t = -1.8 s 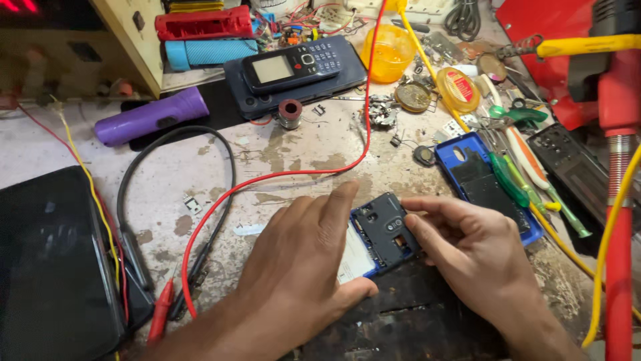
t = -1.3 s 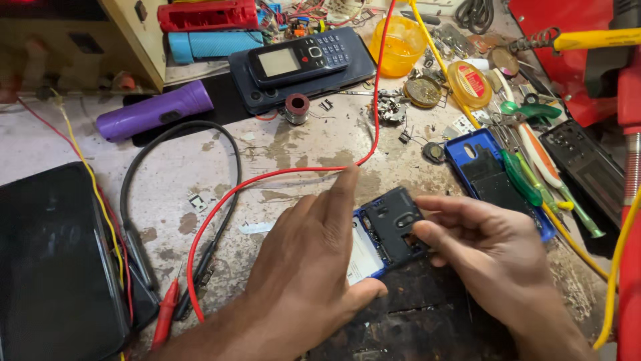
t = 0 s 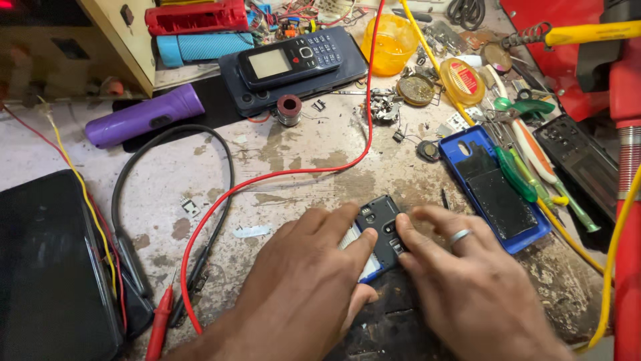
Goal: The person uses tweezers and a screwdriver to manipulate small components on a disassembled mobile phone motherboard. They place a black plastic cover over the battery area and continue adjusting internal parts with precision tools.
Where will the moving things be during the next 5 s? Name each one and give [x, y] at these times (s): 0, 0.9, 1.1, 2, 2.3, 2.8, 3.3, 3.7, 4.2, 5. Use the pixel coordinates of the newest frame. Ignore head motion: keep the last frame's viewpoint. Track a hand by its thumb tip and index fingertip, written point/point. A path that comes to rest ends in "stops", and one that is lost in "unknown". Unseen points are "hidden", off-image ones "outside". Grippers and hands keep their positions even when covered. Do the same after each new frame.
opened blue-edged smartphone body: [353, 251] [345, 251] [349, 252] [358, 251] [360, 248] [355, 252] [352, 257] [357, 260] [365, 262] [377, 264]
black plastic motherboard cover: [384, 230] [384, 229] [387, 233] [387, 230] [389, 230] [385, 236] [385, 240] [391, 244] [398, 246] [409, 250]
flat black phone battery: [502, 203] [502, 203] [502, 203] [502, 203] [502, 203] [502, 203] [501, 209] [507, 153] [283, 183] [279, 194]
left hand: [368, 305]/[369, 235] [373, 293]/[374, 238] [376, 297]/[378, 247] [388, 297]/[381, 250] [389, 286]/[374, 221] [377, 290]/[368, 228] [379, 302]/[363, 225] [381, 302]/[369, 232] [374, 310]/[358, 265] [391, 312]/[384, 221]
right hand: [404, 257]/[400, 222] [408, 220]/[386, 212] [425, 230]/[398, 221] [475, 238]/[470, 217] [531, 198]/[536, 182] [501, 229]/[504, 194] [508, 237]/[477, 171] [502, 189]/[510, 111] [270, 208]/[302, 162] [506, 179]/[517, 157]

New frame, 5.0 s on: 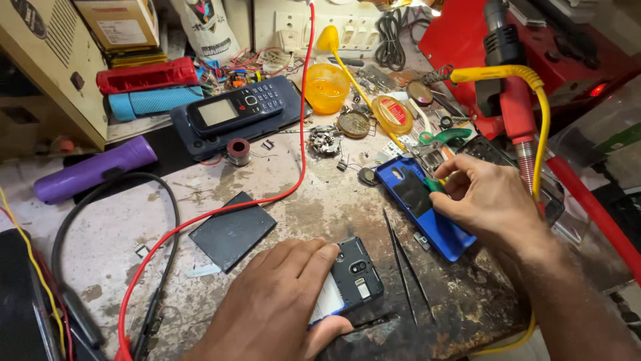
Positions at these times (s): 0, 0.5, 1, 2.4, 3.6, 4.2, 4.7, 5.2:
opened blue-edged smartphone body: [325, 288] [326, 287] [326, 288] [320, 274] [299, 279] stops
black plastic motherboard cover: [356, 271] [356, 271] [356, 270] [347, 256] [343, 263] stops
light green precision screwdriver: [447, 191] [447, 191] [447, 191] [457, 173] [407, 180] [400, 183] [395, 197] [392, 194]
green-handled cutting tool: [437, 183] [451, 184] [468, 184] stops
left hand: [344, 333]/[329, 246] [343, 340]/[329, 247] [344, 341]/[331, 248] [335, 316]/[331, 254] [353, 255]/[337, 222] [355, 241]/[346, 236] [356, 247]/[341, 243] [359, 249]/[336, 207]
right hand: [435, 197]/[441, 178] [428, 203]/[422, 194] [458, 237]/[461, 226] [434, 193]/[493, 150] [390, 199]/[446, 136] [383, 206]/[437, 140] [378, 224]/[433, 159] [376, 217]/[425, 158]

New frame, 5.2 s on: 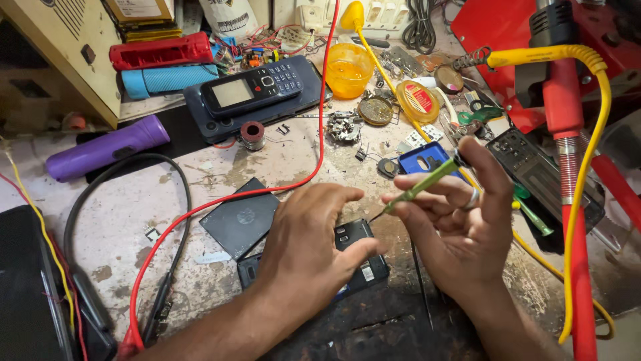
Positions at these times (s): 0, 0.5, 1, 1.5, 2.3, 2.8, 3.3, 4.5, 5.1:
opened blue-edged smartphone body: [314, 269] [315, 265] [312, 266] [312, 268] [315, 265] [314, 263] [319, 260] [318, 250] [317, 250]
black plastic motherboard cover: [362, 251] [370, 249] [373, 246] [376, 254] [373, 252] [373, 252] [378, 247] [365, 232] [363, 233]
light green precision screwdriver: [423, 186] [403, 182] [392, 184] [377, 185] [386, 190] [429, 153] [476, 161] [433, 200] [431, 202]
left hand: [381, 242]/[357, 195] [381, 294]/[348, 231] [385, 323]/[364, 237] [379, 295]/[355, 230] [363, 305]/[349, 272] [362, 299]/[351, 264] [372, 287]/[368, 248] [367, 281]/[371, 243] [368, 282]/[370, 245]
right hand: [401, 209]/[463, 146] [386, 208]/[430, 147] [378, 193]/[413, 158] [366, 206]/[395, 168] [373, 209]/[403, 172] [397, 178]/[445, 125] [453, 180]/[515, 136] [410, 227]/[463, 170] [409, 228]/[461, 171]

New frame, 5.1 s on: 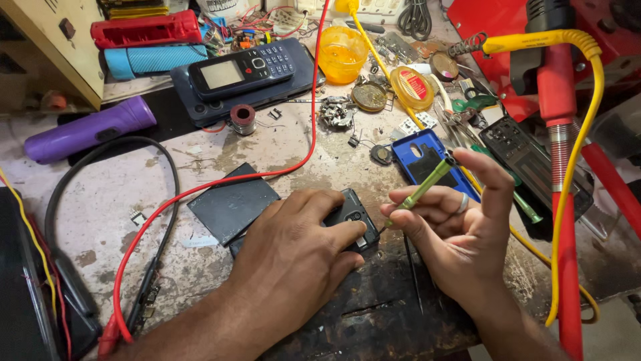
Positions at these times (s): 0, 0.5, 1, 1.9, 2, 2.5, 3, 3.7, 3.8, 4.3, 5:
opened blue-edged smartphone body: [306, 237] [306, 237] [302, 236] [305, 240] [304, 242] [306, 238] [318, 238] [332, 242] [331, 241] [330, 237] [331, 234]
black plastic motherboard cover: [354, 219] [353, 219] [351, 217] [355, 221] [354, 224] [351, 219] [363, 221] [370, 226] [370, 225] [370, 222] [368, 218]
light green precision screwdriver: [423, 189] [425, 194] [403, 214] [406, 219] [411, 228] [399, 232] [495, 153] [476, 159] [476, 158] [460, 179] [412, 194]
left hand: [358, 269]/[360, 231] [357, 267]/[359, 231] [356, 264]/[367, 233] [356, 270]/[344, 239] [354, 271]/[343, 250] [352, 264]/[345, 239] [360, 271]/[354, 227] [355, 278]/[335, 191] stops
right hand: [401, 215]/[454, 158] [401, 218]/[460, 165] [397, 238]/[439, 201] [397, 243]/[437, 208] [382, 240]/[445, 208] [386, 249]/[429, 225] [470, 159]/[543, 121] [452, 173]/[514, 136] [453, 173]/[517, 135] [434, 196]/[508, 145] [391, 216]/[446, 161]

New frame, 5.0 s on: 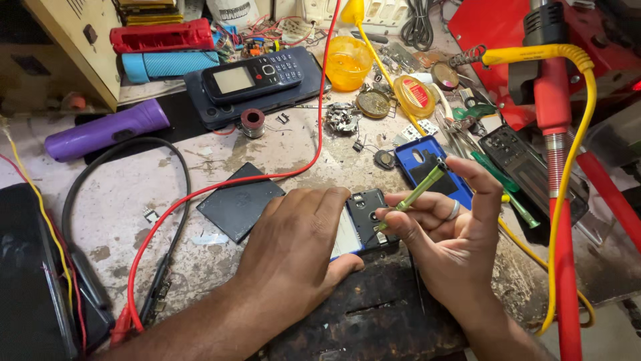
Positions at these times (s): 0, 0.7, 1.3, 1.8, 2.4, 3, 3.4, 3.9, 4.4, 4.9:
light green precision screwdriver: [414, 196] [411, 195] [416, 195] [425, 197] [456, 200] [464, 244] [451, 244] [452, 213] [411, 210] [403, 217]
left hand: [357, 269]/[342, 193] [357, 272]/[349, 263] [344, 268]/[346, 260] [362, 254]/[357, 235] [374, 235]/[365, 232] [368, 212]/[372, 240] [364, 214]/[369, 242] [370, 237]/[366, 239] [337, 254]/[368, 236] [337, 254]/[366, 236]
right hand: [394, 216]/[447, 164] [390, 218]/[440, 165] [394, 214]/[449, 166] [401, 217]/[464, 168] [425, 217]/[508, 179] [496, 240]/[471, 191] [512, 253]/[430, 232] [420, 224]/[513, 199] [393, 232]/[451, 192] [392, 241]/[439, 204]

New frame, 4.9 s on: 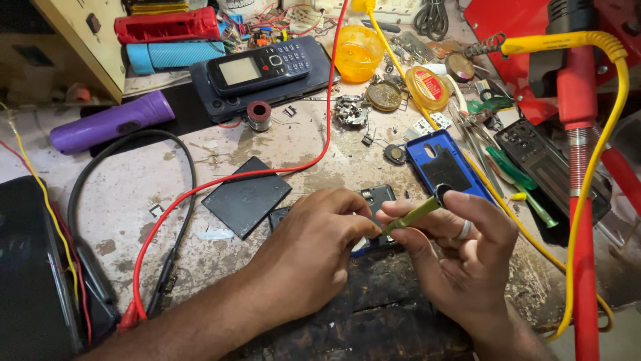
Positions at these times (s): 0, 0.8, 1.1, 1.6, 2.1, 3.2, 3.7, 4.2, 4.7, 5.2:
black plastic motherboard cover: [380, 209] [379, 208] [380, 208] [379, 209] [378, 206] [376, 210] [378, 210] [382, 224] stops
light green precision screwdriver: [413, 215] [410, 217] [411, 216] [414, 214] [407, 215] [395, 237] [396, 234] [454, 123] [424, 128] [423, 149]
left hand: [344, 251]/[373, 233] [343, 247]/[372, 238] [343, 247]/[371, 236] [342, 249]/[373, 238] [341, 243]/[372, 234] [362, 267]/[371, 225] [365, 269]/[373, 226] [356, 278]/[366, 235] [365, 275]/[353, 202] [361, 277]/[345, 201]
right hand: [401, 238]/[451, 202] [404, 237]/[449, 198] [404, 238]/[447, 199] [407, 234]/[456, 196] [396, 239]/[443, 199] [391, 252]/[429, 228] [389, 252]/[426, 232] [432, 142]/[499, 90] [404, 147]/[454, 98] [405, 173]/[458, 110]

